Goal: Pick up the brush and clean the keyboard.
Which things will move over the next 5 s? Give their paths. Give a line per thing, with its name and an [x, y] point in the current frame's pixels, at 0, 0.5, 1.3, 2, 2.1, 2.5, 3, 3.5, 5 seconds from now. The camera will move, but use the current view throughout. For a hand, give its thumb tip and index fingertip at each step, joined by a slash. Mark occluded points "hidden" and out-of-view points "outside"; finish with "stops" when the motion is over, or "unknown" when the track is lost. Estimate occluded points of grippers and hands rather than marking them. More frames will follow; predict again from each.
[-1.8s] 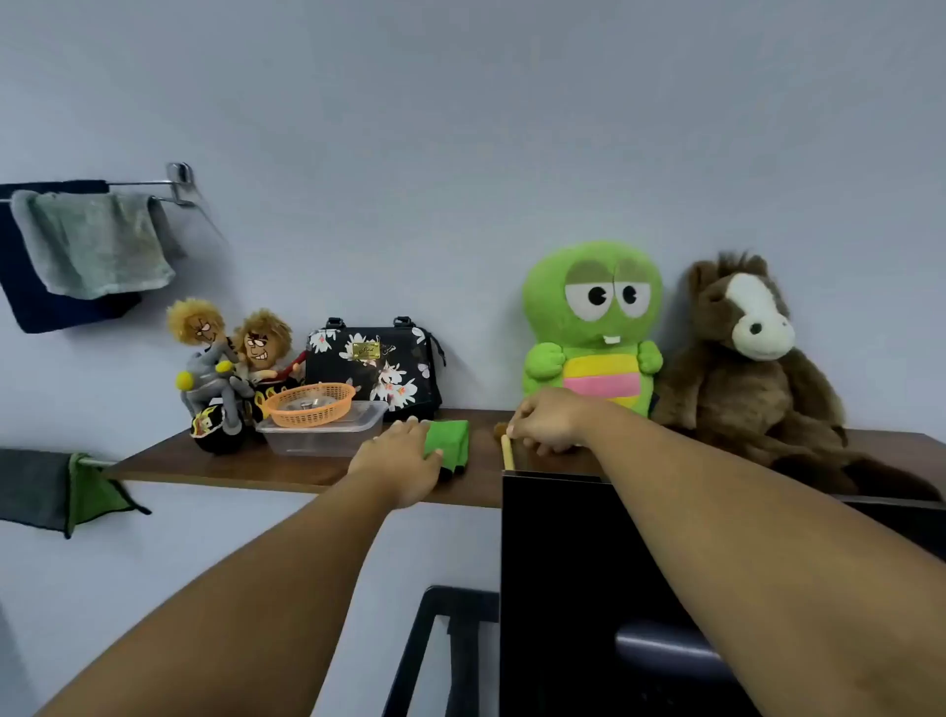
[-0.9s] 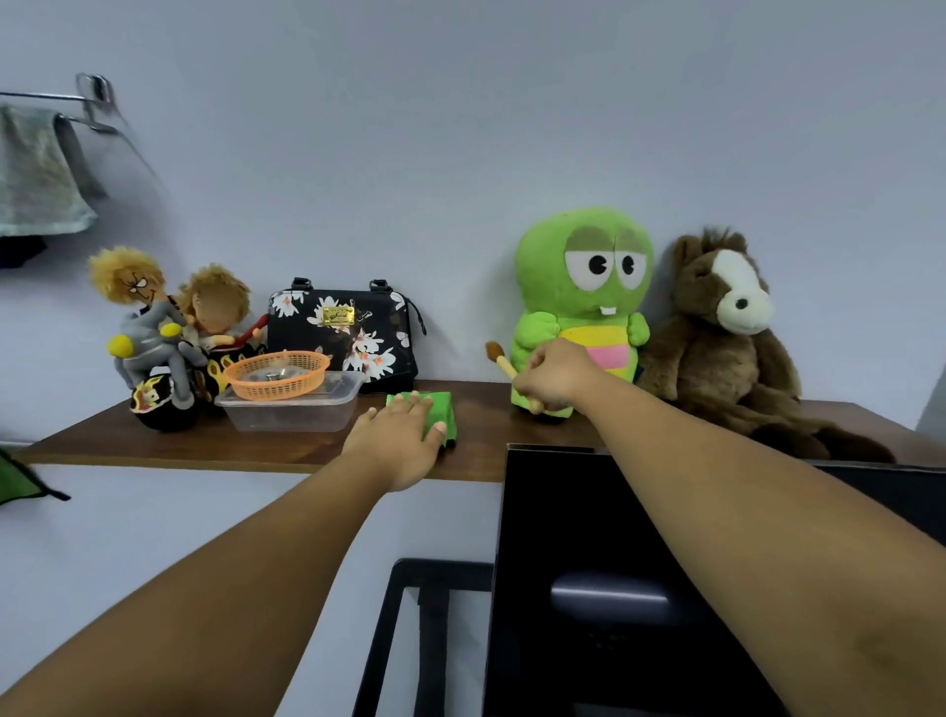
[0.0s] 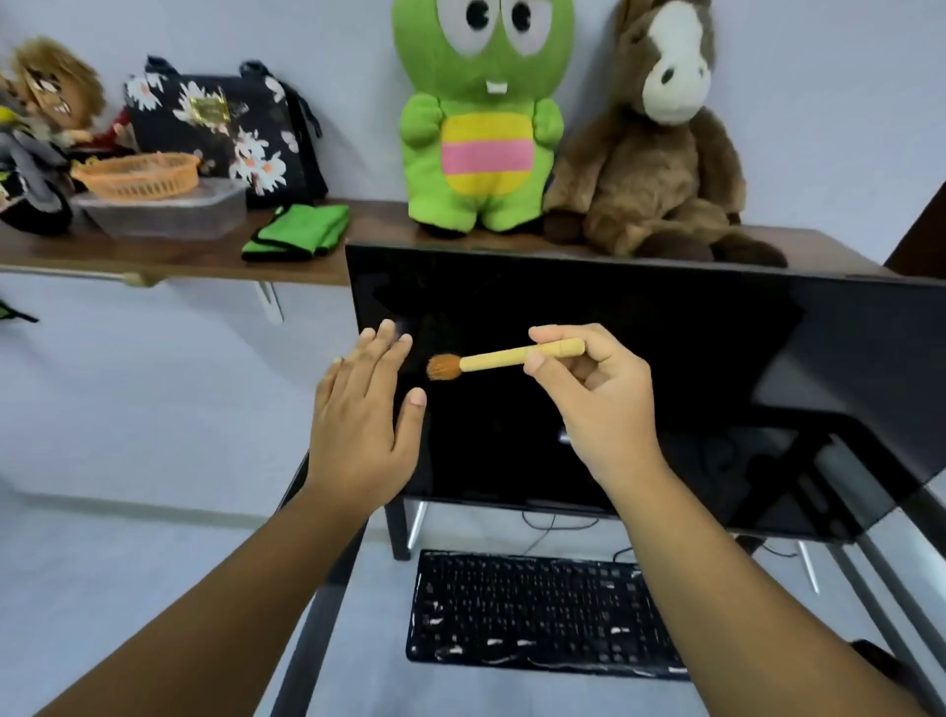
wooden-handled brush: [507, 358] [517, 521] [471, 567] [483, 567] [475, 582] [522, 572] [536, 581] [550, 588] [682, 584]
left hand: [412, 388]/[406, 336] [403, 537]/[393, 495] [389, 616]/[386, 568] [393, 609]/[387, 568] [395, 607]/[388, 568] [435, 609]/[432, 563] [456, 615]/[454, 574] [479, 613]/[469, 568] [577, 635]/[555, 580]
right hand: [532, 358]/[531, 339] [517, 524]/[529, 522] [475, 576]/[475, 569] [489, 578]/[488, 573] [487, 588]/[484, 583] [525, 586]/[522, 578] [544, 595]/[541, 588] [561, 598]/[558, 588] [687, 590]/[688, 586]

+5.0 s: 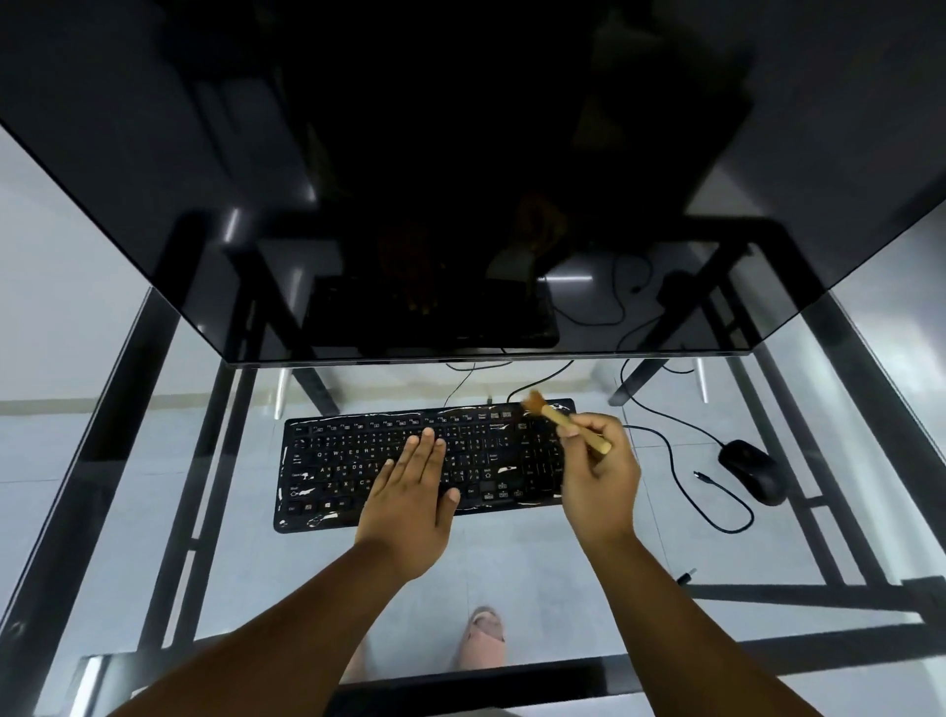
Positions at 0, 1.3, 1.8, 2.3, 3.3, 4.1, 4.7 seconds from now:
wooden-handled brush: [565, 423] [572, 419] [333, 440] [310, 469] [374, 462] [374, 472] [406, 472]
left hand: [452, 488]/[437, 433] [399, 487]/[383, 434] [300, 508]/[248, 447] [295, 559]/[256, 466] [322, 524]/[277, 436] [343, 530]/[308, 443] [348, 519]/[319, 446]
right hand: [569, 428]/[570, 424] [570, 429]/[571, 421] [340, 438]/[336, 428] [323, 470]/[315, 462] [381, 468]/[371, 463] [388, 477]/[377, 467] [417, 478]/[405, 470]

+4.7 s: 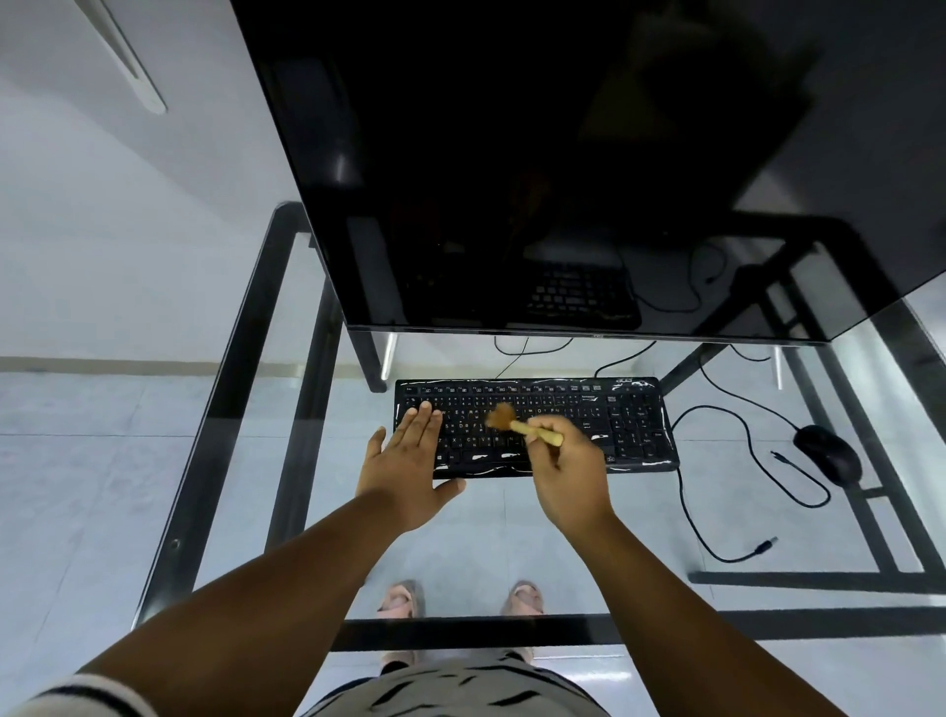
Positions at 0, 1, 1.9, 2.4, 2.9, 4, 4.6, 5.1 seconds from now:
wooden-handled brush: [525, 429] [545, 426] [599, 455] [619, 458] [644, 432] [717, 458] [707, 425] [599, 442]
left hand: [462, 470]/[433, 404] [499, 479]/[464, 405] [517, 482]/[473, 409] [531, 481]/[479, 409] [553, 479]/[505, 405] [582, 488]/[538, 413] [588, 482]/[546, 410] [497, 476]/[446, 404]
right hand: [534, 435]/[524, 426] [553, 432]/[546, 422] [600, 457]/[592, 448] [621, 456]/[609, 449] [642, 435]/[636, 425] [707, 462]/[701, 455] [692, 433]/[687, 421] [585, 440]/[591, 443]

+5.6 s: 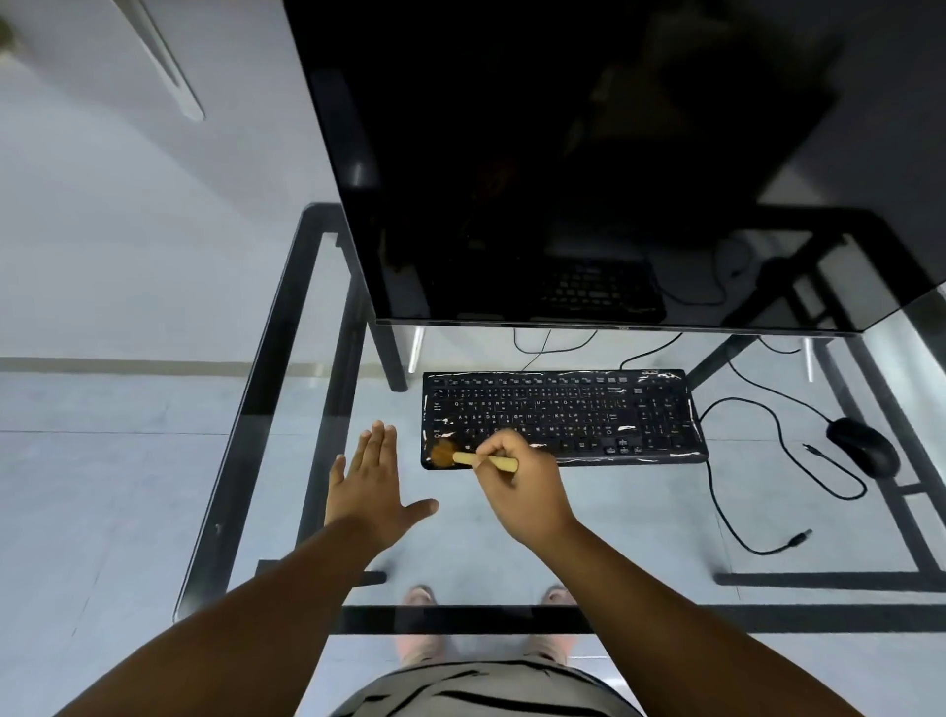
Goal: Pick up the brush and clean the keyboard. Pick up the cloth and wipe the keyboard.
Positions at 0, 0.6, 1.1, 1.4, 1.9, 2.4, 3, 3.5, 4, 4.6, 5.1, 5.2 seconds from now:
wooden-handled brush: [473, 460] [507, 481] [525, 498] stops
left hand: [438, 491]/[387, 419] [398, 462]/[371, 420] [415, 456]/[390, 419] [431, 453]/[404, 414] [428, 371]/[398, 323] [227, 63]/outside outside outside outside outside [290, 28]/outside [355, 93]/outside
right hand: [481, 461]/[482, 462] [524, 492]/[527, 488] [547, 508]/[537, 490] [553, 501]/[545, 490] [565, 387]/[554, 355] [422, 43]/outside outside outside outside outside outside outside

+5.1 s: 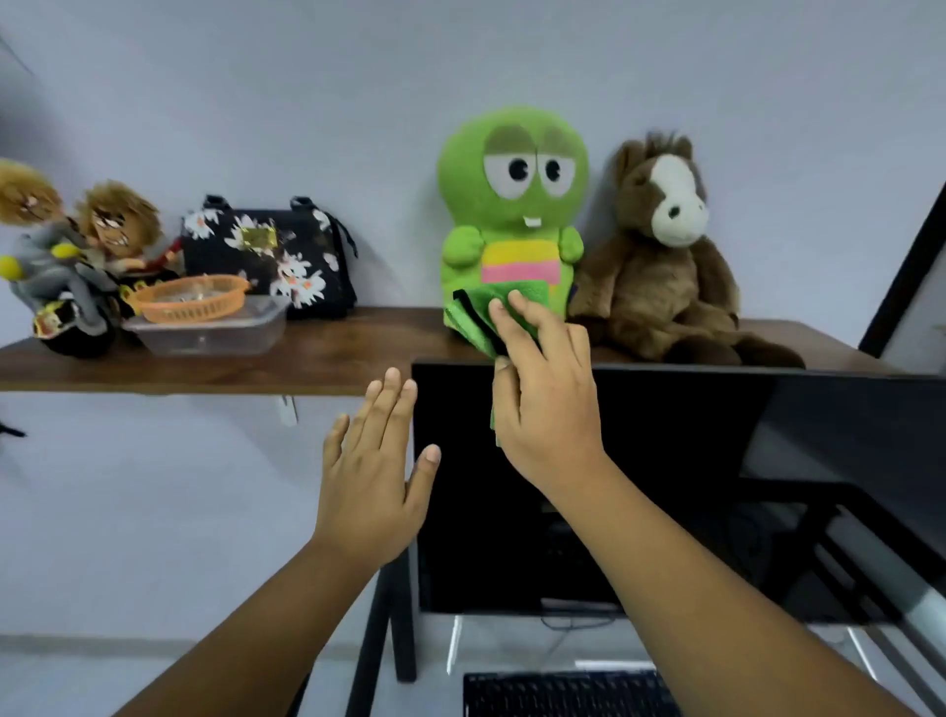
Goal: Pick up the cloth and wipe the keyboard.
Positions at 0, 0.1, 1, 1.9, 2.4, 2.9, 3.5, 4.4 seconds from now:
green cloth with black trim: [494, 318] [525, 372] [564, 680] [504, 675] [503, 682] [487, 697] outside outside
left hand: [429, 444]/[409, 382] [460, 473]/[440, 413] [460, 716]/[453, 672] outside/[462, 690] outside/[425, 704] stops
right hand: [509, 356]/[501, 303] [543, 410]/[535, 360] [569, 706]/[560, 670] [528, 710]/[487, 662] [531, 714]/[485, 677] outside/[464, 707] outside outside

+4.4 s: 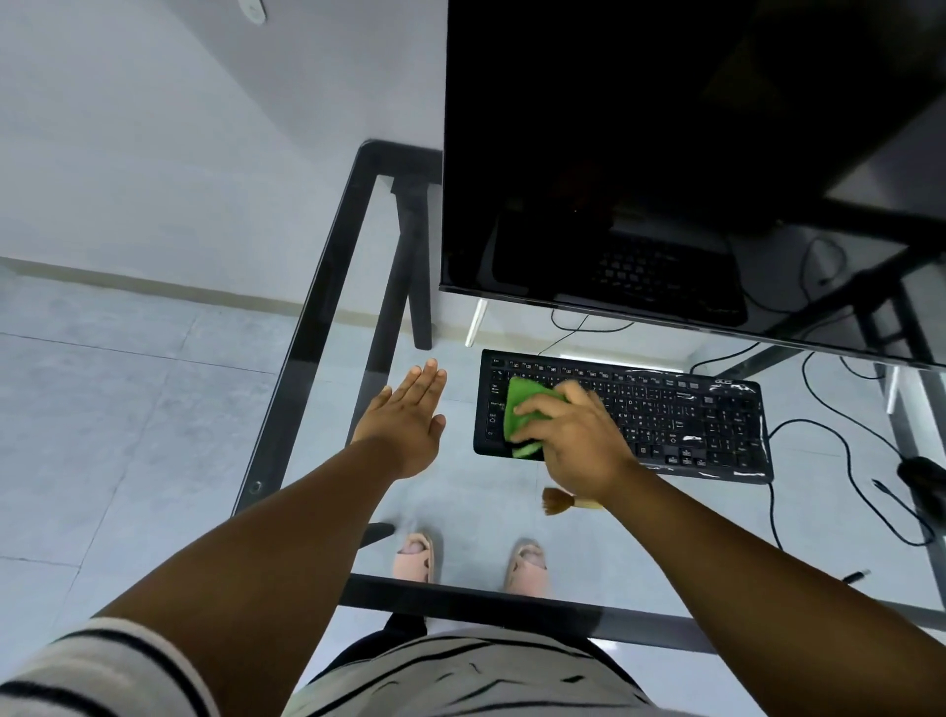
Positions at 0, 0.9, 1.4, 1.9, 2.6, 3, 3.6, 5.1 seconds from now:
green cloth with black trim: [523, 411] [536, 398] [524, 414] [522, 425] [554, 429] [535, 432] [546, 431] [571, 434]
left hand: [440, 410]/[440, 366] [476, 432]/[440, 364] [475, 432]/[441, 364] [475, 434]/[441, 365] [476, 433]/[441, 364] [475, 434]/[441, 365] [476, 433]/[440, 366] [479, 433]/[484, 381]
right hand: [553, 438]/[515, 438] [563, 424]/[519, 412] [555, 440]/[511, 435] [552, 455]/[508, 455] [581, 463]/[538, 453] [551, 466]/[523, 449] [563, 456]/[532, 443] [591, 467]/[556, 445]

